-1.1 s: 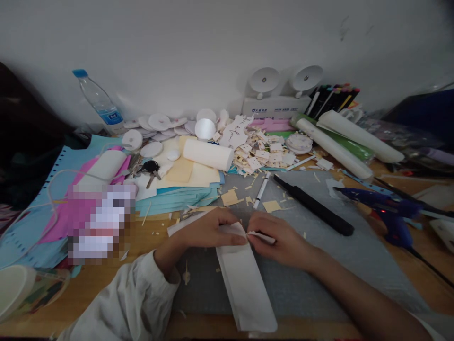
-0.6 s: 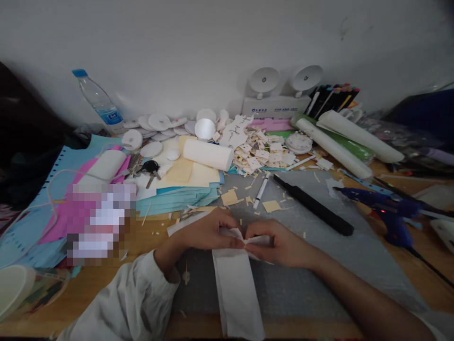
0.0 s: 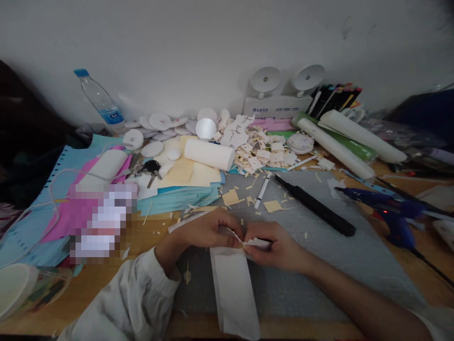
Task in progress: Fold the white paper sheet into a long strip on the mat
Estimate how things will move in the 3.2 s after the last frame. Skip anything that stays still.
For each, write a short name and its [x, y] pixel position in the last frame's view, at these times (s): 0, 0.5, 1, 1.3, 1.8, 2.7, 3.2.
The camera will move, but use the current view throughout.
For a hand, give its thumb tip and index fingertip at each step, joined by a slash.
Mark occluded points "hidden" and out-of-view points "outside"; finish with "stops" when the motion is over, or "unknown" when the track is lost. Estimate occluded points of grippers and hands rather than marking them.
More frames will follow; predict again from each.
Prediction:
long folded white paper strip: [234, 287] [229, 287] [242, 272] stops
small white paper piece: [258, 243] [265, 240] [268, 222] [267, 226] [266, 226] [267, 223] hidden
left hand: [243, 248]/[243, 248] [241, 246]/[239, 245] [223, 222]/[223, 201] [126, 211]/[90, 197] [130, 209]/[87, 200] [162, 221]/[148, 202] [235, 241]/[237, 234]
right hand: [244, 249]/[248, 254] [250, 239]/[256, 243] [257, 210]/[260, 220] [256, 213]/[261, 224] [255, 214]/[259, 223] [258, 210]/[259, 219] unknown

